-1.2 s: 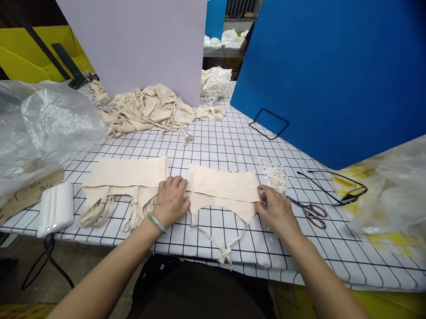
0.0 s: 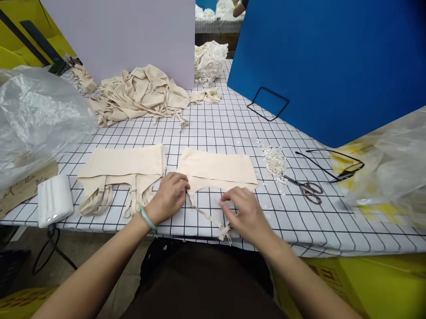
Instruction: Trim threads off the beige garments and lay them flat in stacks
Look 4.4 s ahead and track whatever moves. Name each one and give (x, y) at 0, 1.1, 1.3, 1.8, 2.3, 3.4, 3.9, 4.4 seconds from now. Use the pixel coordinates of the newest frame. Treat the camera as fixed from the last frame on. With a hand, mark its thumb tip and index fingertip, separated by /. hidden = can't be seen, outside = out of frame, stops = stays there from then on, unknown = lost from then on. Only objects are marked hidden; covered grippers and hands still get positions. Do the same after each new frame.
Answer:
beige garment with straps: (217, 174) (213, 174) (211, 171) (203, 164) (205, 171) (209, 170) (214, 168) (215, 166)
left hand: (183, 189)/(191, 188) (193, 197)/(195, 200) (192, 197)/(195, 200) (196, 188)/(199, 180) (195, 199)/(198, 203) (192, 187)/(193, 191) (195, 172)/(197, 175) (194, 170)/(197, 174)
right hand: (223, 199)/(222, 200) (201, 195)/(192, 188) (201, 186)/(197, 188) (193, 175)/(194, 180) (201, 180)/(195, 188) (195, 186)/(198, 193) (195, 175)/(197, 181) (198, 174)/(197, 176)

